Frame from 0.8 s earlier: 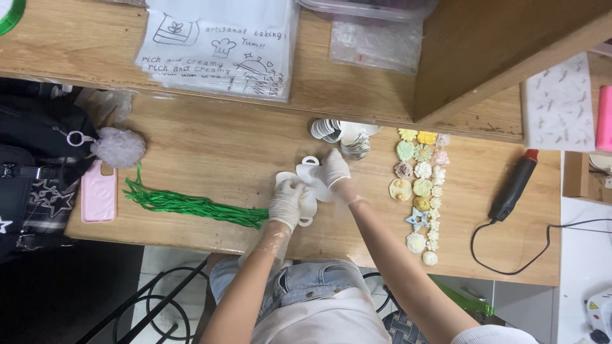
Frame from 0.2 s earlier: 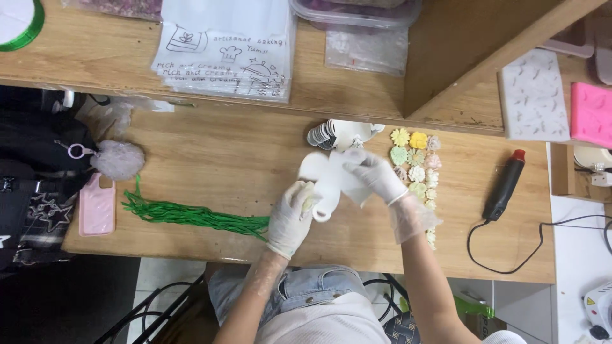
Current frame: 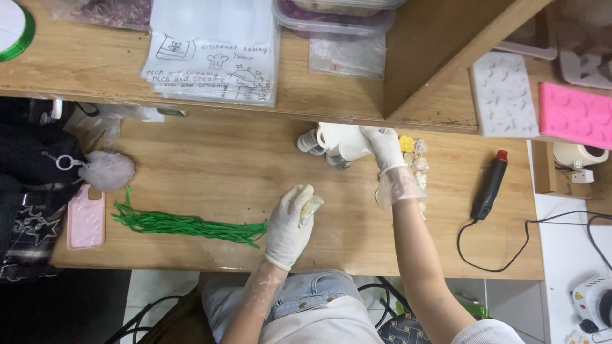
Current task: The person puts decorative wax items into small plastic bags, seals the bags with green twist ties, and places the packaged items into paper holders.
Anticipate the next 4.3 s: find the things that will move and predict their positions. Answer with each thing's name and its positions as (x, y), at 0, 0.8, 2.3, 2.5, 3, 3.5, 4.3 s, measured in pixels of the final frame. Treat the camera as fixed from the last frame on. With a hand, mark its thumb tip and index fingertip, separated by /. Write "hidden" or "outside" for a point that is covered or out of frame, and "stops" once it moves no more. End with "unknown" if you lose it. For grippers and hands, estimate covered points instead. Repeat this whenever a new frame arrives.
white paper holder: (344, 140) (346, 121) stops
small printed plastic bag: (309, 207) (289, 220) (292, 229) (273, 225) (282, 251) (266, 224) (160, 240)
pale yellow wax flower: (307, 209) (286, 221) (274, 261) hidden hidden hidden outside
left hand: (312, 210)/(308, 189) (294, 224)/(286, 202) (277, 219)/(285, 217) (251, 211)/(273, 212) (270, 239)/(279, 226) (231, 223)/(258, 197) outside/(0, 208)
right hand: (360, 129)/(358, 128) (350, 134)/(360, 129) (326, 179)/(317, 162) (310, 230)/(307, 218) (286, 244)/(289, 229) (277, 229)/(266, 217) (270, 220)/(253, 194)

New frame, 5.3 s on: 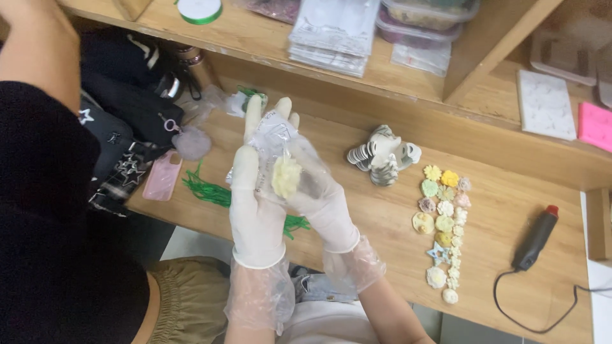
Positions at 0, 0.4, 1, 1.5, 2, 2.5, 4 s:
small printed plastic bag: (274, 158) (308, 169) (312, 176) (321, 180) (324, 183) (339, 198) (338, 195)
pale yellow wax flower: (286, 177) (319, 187) (410, 269) (428, 301) (432, 301) (435, 293) (435, 293)
left hand: (239, 149)/(255, 101) (288, 152)/(308, 131) (293, 159)/(312, 149) (303, 160)/(322, 153) (307, 163)/(325, 157) (325, 172)/(337, 175) (328, 193)/(330, 198)
right hand: (283, 194)/(293, 151) (310, 207)/(317, 176) (396, 272)/(409, 265) (418, 299)/(438, 309) (421, 299)/(442, 311) (405, 279)/(415, 276) (354, 210)/(345, 218)

